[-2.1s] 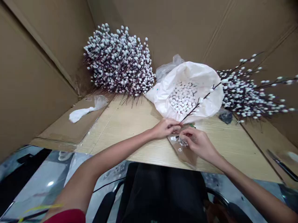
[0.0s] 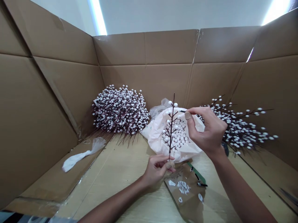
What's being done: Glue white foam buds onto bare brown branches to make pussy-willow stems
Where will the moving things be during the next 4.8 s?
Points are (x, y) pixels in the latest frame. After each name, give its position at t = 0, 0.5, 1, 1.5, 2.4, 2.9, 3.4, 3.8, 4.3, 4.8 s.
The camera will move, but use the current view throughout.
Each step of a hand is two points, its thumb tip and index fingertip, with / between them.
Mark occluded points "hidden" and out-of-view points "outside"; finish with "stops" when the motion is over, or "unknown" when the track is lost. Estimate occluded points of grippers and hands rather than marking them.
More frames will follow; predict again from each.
brown branch with white buds: (172, 126) (174, 127) (184, 131) (184, 132) (181, 129) (182, 123) (182, 123) (183, 125) (189, 120) (193, 105)
small black glue applicator stick: (183, 111) (193, 107) (207, 100) (207, 101) (230, 113) (208, 194) (208, 194) (206, 197) stops
left hand: (174, 162)/(175, 161) (174, 163)/(176, 161) (175, 166)/(177, 173) (175, 166)/(177, 172) (173, 162)/(176, 161) (174, 162)/(177, 161) (176, 162)/(178, 165) (182, 166)/(181, 164) (203, 175)/(196, 177) (194, 131)/(190, 126)
right hand: (190, 118)/(186, 114) (198, 112)/(198, 109) (213, 103)/(212, 101) (213, 104)/(212, 103) (234, 116)/(237, 110) (214, 193)/(209, 192) (213, 193)/(209, 194) (215, 191)/(209, 182) (189, 154)/(188, 155) (188, 135)/(184, 135)

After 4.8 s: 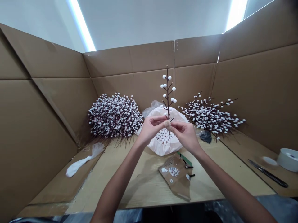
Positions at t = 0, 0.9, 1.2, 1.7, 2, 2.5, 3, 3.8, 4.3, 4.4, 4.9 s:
brown branch with white buds: (168, 104) (154, 91) (156, 93) (155, 92) (157, 92) (160, 91) (163, 89) (162, 89) (160, 89) (159, 89) (149, 96)
white foam bud: hidden hidden hidden hidden (173, 106) (169, 105) (169, 106) (167, 107) (165, 107) (165, 106) (157, 103)
left hand: (171, 123)/(169, 120) (160, 111)/(158, 106) (162, 112)/(160, 109) (159, 111)/(157, 108) (162, 112)/(159, 107) (165, 113)/(161, 108) (166, 113)/(163, 109) (167, 113)/(162, 108) (165, 112)/(161, 108) (165, 112)/(160, 108) (157, 109)/(152, 106)
right hand: (166, 127)/(166, 128) (167, 128)/(165, 129) (168, 138)/(163, 138) (164, 126)/(163, 124) (174, 106)/(171, 105) (170, 103)/(171, 105) (170, 104)/(170, 106) (167, 106)/(167, 107) (165, 106)/(166, 107) (167, 104)/(166, 106) (155, 127)/(158, 126)

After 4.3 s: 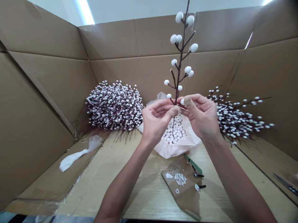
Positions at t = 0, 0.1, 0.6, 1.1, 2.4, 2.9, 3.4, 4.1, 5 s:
brown branch with white buds: (179, 73) (176, 73) (159, 83) (144, 91) (161, 99) (165, 102) (169, 100) stops
white foam bud: (183, 102) (183, 100) (169, 95) (153, 106) hidden (167, 123) hidden hidden hidden
white foam bud: hidden hidden hidden hidden hidden hidden (188, 98) (185, 102) (181, 104)
left hand: (182, 109)/(175, 103) (181, 109)/(174, 102) (169, 103)/(162, 99) (146, 90)/(144, 88) (170, 106)/(163, 100) (173, 109)/(167, 104) (181, 110)/(171, 106) (182, 111)/(171, 109) (183, 111)/(170, 108)
right hand: (184, 100)/(182, 101) (187, 98)/(182, 100) (163, 127)/(167, 126) (157, 133)/(158, 135) (170, 138)/(169, 134) (180, 109)/(176, 109) (192, 96)/(188, 96) (188, 98)/(185, 102) (183, 103)/(183, 103)

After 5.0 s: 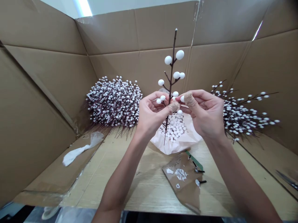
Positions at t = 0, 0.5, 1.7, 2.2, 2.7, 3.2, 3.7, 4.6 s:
brown branch with white buds: (170, 93) (170, 92) (169, 92) (164, 97) (158, 105) (158, 106) (149, 111) (159, 113)
white foam bud: (183, 98) (181, 99) (178, 100) (177, 98) (167, 91) hidden hidden hidden
left hand: (185, 106)/(171, 103) (184, 106)/(172, 104) (182, 105)/(170, 102) (176, 104)/(167, 100) (163, 98)/(160, 94) (149, 97)/(152, 88) (148, 91)/(142, 86) (162, 98)/(159, 87)
right hand: (185, 97)/(184, 98) (183, 98)/(182, 99) (180, 99)/(179, 99) (187, 93)/(178, 94) (160, 135)/(163, 138) (159, 135)/(164, 137) (156, 135)/(161, 141) (172, 134)/(173, 134)

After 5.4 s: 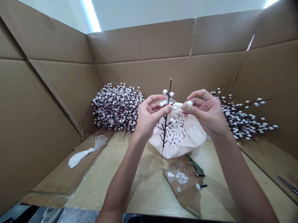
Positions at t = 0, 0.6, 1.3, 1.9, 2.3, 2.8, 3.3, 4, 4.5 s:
brown branch with white buds: (166, 121) (171, 122) (170, 122) (169, 121) (169, 122) (171, 122) (172, 123) (163, 127) (159, 128)
white foam bud: (190, 103) (188, 103) (182, 106) (179, 107) (178, 108) (177, 102) (177, 103) hidden hidden
left hand: (174, 109)/(167, 101) (180, 112)/(173, 104) (180, 112)/(168, 105) (177, 112)/(163, 107) (178, 112)/(163, 107) (175, 107)/(160, 103) (175, 110)/(168, 102) (165, 103)/(161, 95) (161, 101)/(155, 92)
right hand: (185, 108)/(190, 101) (190, 99)/(191, 104) (183, 103)/(184, 107) (181, 106)/(183, 108) (179, 107)/(181, 109) (187, 107)/(180, 104) (179, 112)/(179, 108) (169, 121)/(168, 116) (171, 129)/(172, 130)

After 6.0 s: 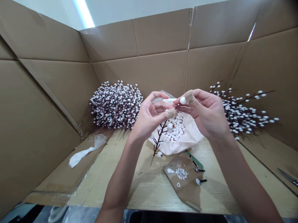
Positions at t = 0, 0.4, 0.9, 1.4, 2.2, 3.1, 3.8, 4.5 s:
brown branch with white buds: (162, 129) (160, 131) (157, 131) (154, 132) (142, 127) (134, 88) (121, 98) hidden
white foam bud: (183, 100) (180, 103) (178, 104) (173, 105) (141, 88) (129, 66) hidden hidden
left hand: (179, 112)/(169, 100) (180, 114)/(167, 100) (179, 113)/(162, 100) (175, 113)/(155, 101) (143, 96)/(130, 89) (60, 99)/(52, 105) (43, 104)/(36, 112) (52, 96)/(42, 106)
right hand: (186, 95)/(183, 100) (183, 100)/(181, 102) (181, 100)/(178, 104) (175, 103)/(174, 104) (161, 158)/(154, 145) (132, 105)/(136, 106) (121, 101)/(122, 103) (163, 80)/(166, 86)

